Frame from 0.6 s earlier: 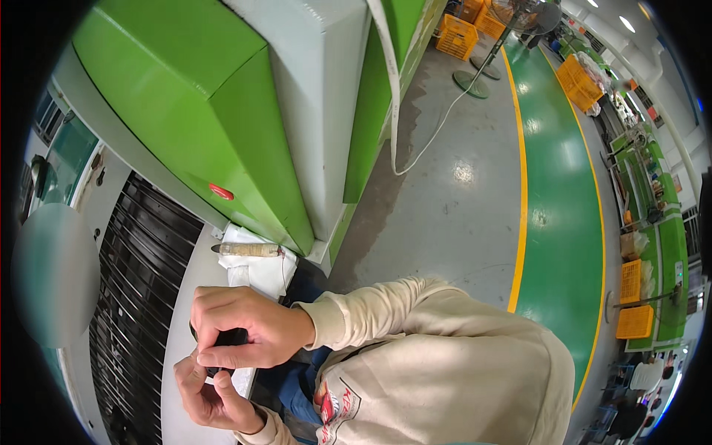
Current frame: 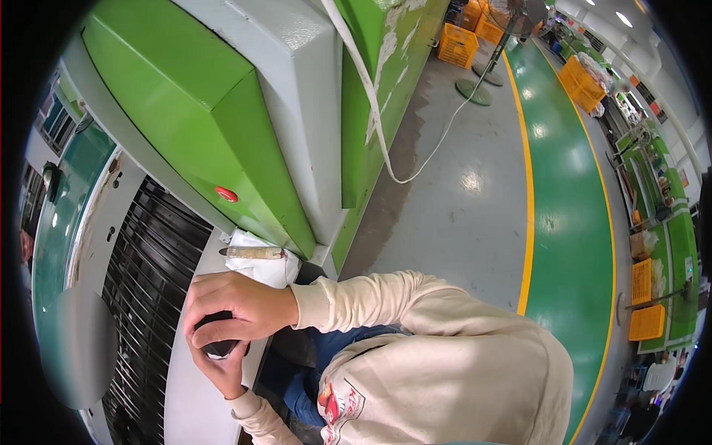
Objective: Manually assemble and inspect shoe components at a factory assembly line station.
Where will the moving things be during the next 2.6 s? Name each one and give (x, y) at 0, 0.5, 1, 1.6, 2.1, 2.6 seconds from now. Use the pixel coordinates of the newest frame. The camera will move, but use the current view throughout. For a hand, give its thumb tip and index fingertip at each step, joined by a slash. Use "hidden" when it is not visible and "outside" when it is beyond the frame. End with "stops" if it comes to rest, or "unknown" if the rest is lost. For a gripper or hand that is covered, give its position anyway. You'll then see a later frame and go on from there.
olive and black clog shoe: (217, 333) (224, 350) (215, 365) (218, 365) (136, 433) hidden
left hand: (240, 336)/(193, 319) (242, 369)/(191, 340) (243, 380)/(190, 363) (239, 377)/(195, 367) outside unknown
right hand: (201, 347)/(197, 332) (244, 343)/(217, 326) (242, 362)/(209, 335) (239, 361)/(204, 335) (234, 321)/(220, 310) (234, 321)/(226, 316)

